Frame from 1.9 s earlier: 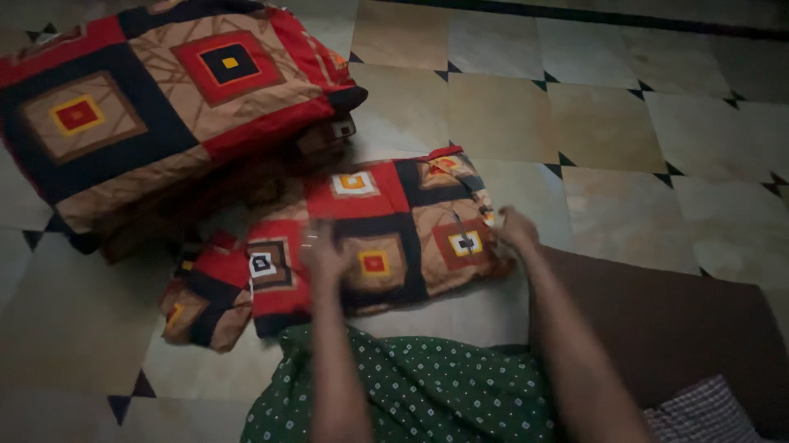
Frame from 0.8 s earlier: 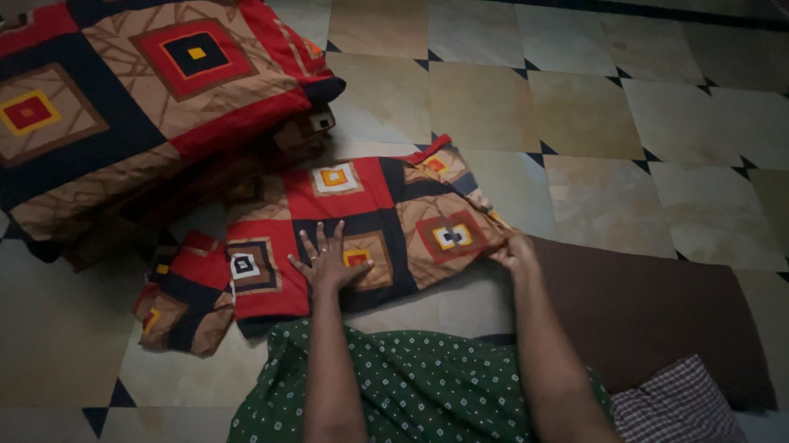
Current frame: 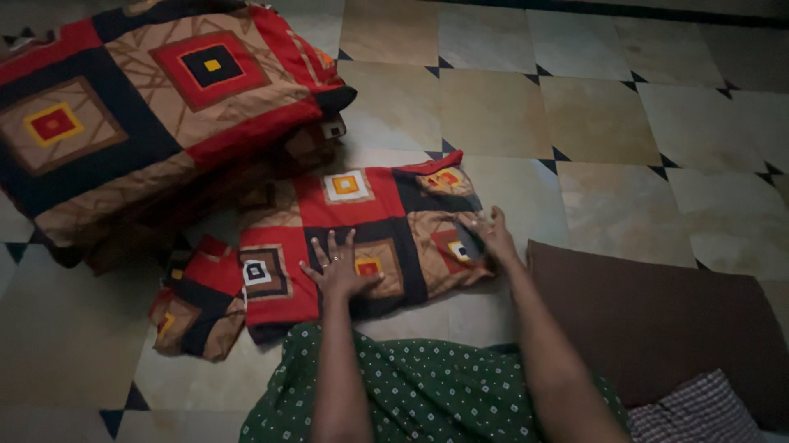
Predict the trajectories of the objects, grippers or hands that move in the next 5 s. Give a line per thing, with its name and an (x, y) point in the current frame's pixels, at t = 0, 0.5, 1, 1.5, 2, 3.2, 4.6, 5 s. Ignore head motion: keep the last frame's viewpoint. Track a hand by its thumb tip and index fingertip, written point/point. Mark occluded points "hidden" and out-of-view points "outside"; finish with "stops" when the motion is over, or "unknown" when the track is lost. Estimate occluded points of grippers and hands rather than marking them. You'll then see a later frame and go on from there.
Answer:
small pillow in red, navy and tan patterned cover: (364, 244) (359, 246) (365, 253) (357, 259) (372, 269) (375, 272) (388, 196) (392, 230)
left hand: (383, 281)/(350, 231) (370, 244)/(339, 226) (403, 202)/(400, 165) (420, 202)/(417, 177) (417, 226)/(418, 217) (385, 193)/(393, 198) (330, 205)/(326, 209) (342, 239)/(329, 216)
right hand: (472, 221)/(496, 206) (459, 249)/(456, 205) (469, 273)/(448, 233) (437, 222)/(446, 194) (475, 210)/(460, 191) (474, 251)/(450, 244) (537, 198)/(548, 197) (505, 238)/(504, 221)

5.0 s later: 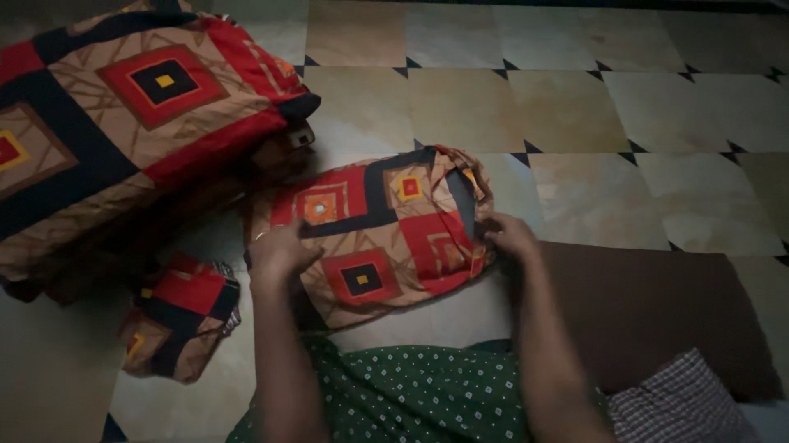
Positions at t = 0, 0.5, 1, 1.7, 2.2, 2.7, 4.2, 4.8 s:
small pillow in red, navy and tan patterned cover: (370, 237) (370, 237) (338, 271) (337, 273) (336, 268) (341, 271) (351, 277) (339, 279)
left hand: (317, 250)/(302, 228) (296, 263)/(240, 254) (226, 286)/(207, 282) (450, 234)/(450, 211) (429, 181)/(419, 152) (448, 188)/(417, 153) (463, 289)/(464, 256) (338, 259)/(333, 264)
right hand: (484, 237)/(483, 220) (466, 233)/(461, 212) (449, 246)/(448, 227) (443, 216)/(439, 174) (439, 216)/(423, 184) (456, 244)/(453, 214) (472, 279)/(480, 262) (453, 269)/(464, 242)

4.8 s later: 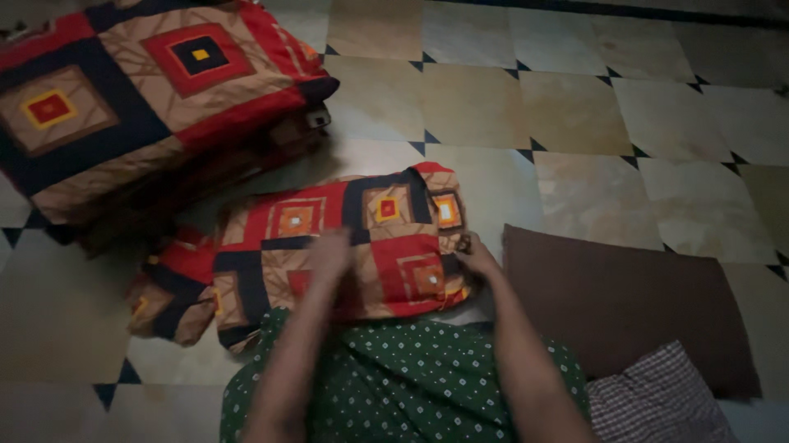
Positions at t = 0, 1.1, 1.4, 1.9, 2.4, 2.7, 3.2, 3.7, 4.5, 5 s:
small pillow in red, navy and tan patterned cover: (343, 252) (397, 230) (402, 231) (402, 231) (402, 231) (402, 231) (402, 231) (388, 229) stops
left hand: (342, 231)/(338, 237) (318, 251)/(276, 229) (395, 306)/(396, 260) (355, 240)/(354, 232) (371, 238)/(373, 235) (368, 241)/(367, 233) (322, 248)/(289, 242) (295, 248)/(259, 237) (381, 290)/(385, 235) (394, 273)/(383, 220)
right hand: (450, 250)/(463, 227) (495, 211)/(509, 204) (394, 239)/(393, 218) (412, 232)/(411, 209) (446, 215)/(447, 209) (463, 210)/(462, 210) (370, 241)/(373, 226) (420, 219)/(438, 208) (378, 201)/(384, 181) (441, 216)/(450, 194)

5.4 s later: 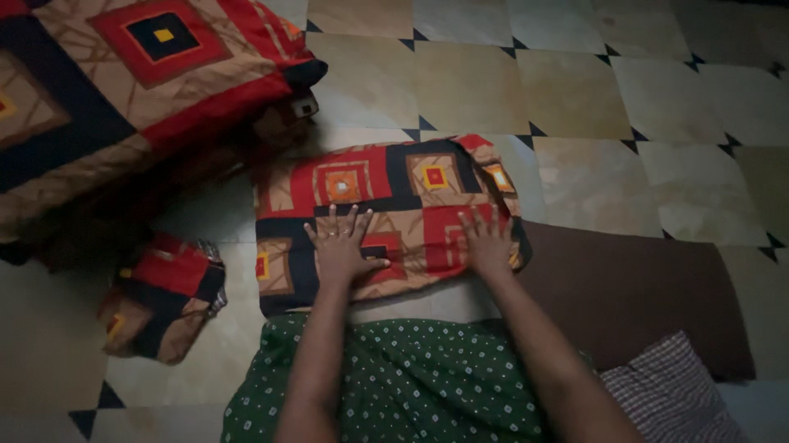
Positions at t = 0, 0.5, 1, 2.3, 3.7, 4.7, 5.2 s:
small pillow in red, navy and tan patterned cover: (387, 224) (387, 224) (392, 228) (381, 250) (385, 211) (366, 234) (363, 233)
left hand: (388, 268)/(367, 210) (417, 305)/(435, 272) (404, 274)/(420, 246) (404, 304)/(426, 273) (289, 228)/(273, 207) (275, 257)/(234, 246) (255, 262)/(240, 247)
right hand: (461, 245)/(462, 215) (474, 245)/(484, 210) (478, 255)/(499, 212) (446, 228)/(462, 200) (480, 198)/(487, 172) (475, 223)/(477, 226) (489, 211)/(497, 198)

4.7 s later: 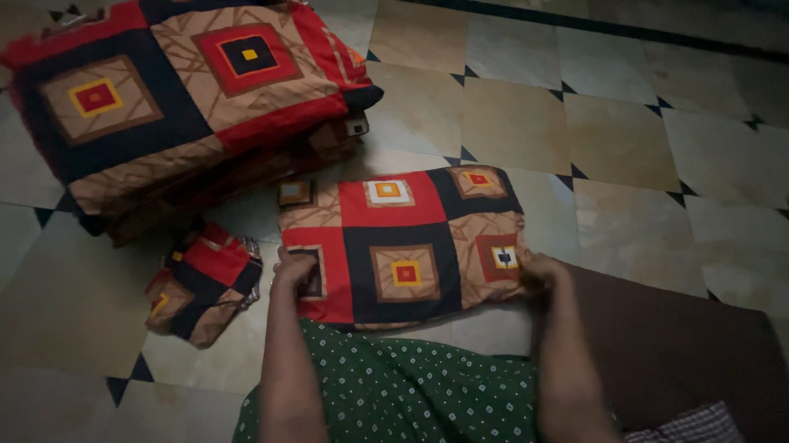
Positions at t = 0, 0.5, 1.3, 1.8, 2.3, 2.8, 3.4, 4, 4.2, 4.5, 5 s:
left hand: (313, 259)/(277, 244) (295, 261)/(282, 245) (316, 244)/(279, 235) (308, 249)/(285, 222) (354, 249)/(338, 223) (405, 276)/(403, 240) (368, 312)/(356, 238) (369, 313)/(356, 239) (368, 313)/(356, 238) (369, 311)/(356, 238) (368, 307)/(357, 237)
right hand: (508, 248)/(509, 251) (523, 238)/(533, 226) (490, 238)/(510, 241) (503, 239)/(529, 223) (435, 253)/(438, 224) (418, 267)/(420, 245) (507, 238)/(525, 221) (509, 231)/(521, 214) (504, 224)/(504, 230) (469, 230)/(495, 213) (464, 233)/(492, 211)

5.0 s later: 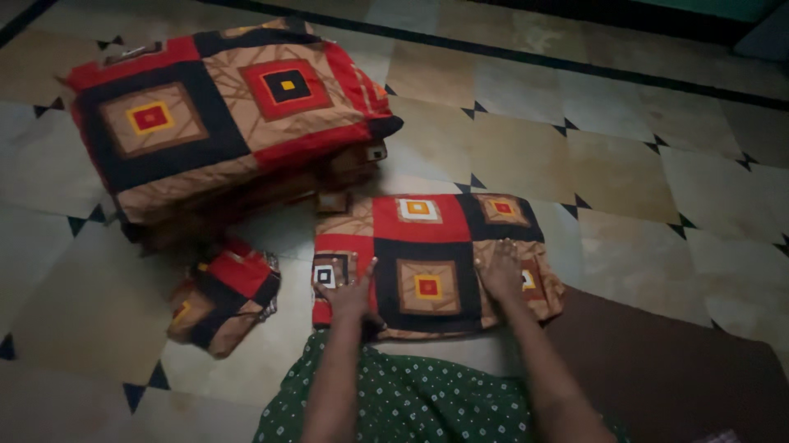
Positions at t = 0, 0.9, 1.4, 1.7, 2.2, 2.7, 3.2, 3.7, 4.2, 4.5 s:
small pillow in red, navy and tan patterned cover: (432, 263) (432, 263) (432, 263) (432, 263) (432, 263) (431, 269) (434, 272) (446, 270) (419, 181) (269, 114)
left hand: (381, 327)/(373, 258) (384, 267)/(362, 238) (382, 265)/(339, 235) (381, 265)/(338, 236) (381, 265)/(338, 235) (360, 266)/(311, 260) (358, 300)/(323, 260) (380, 282)/(353, 247) (339, 238)/(307, 187) (91, 141)/(46, 109)
right hand: (476, 258)/(503, 238) (375, 246)/(372, 226) (484, 214)/(497, 202) (519, 224)/(535, 213) (531, 247)/(539, 257) (515, 259)/(518, 265) (512, 268)/(520, 265) (516, 265)/(532, 254) (541, 187)/(558, 172) (443, 115)/(459, 89)

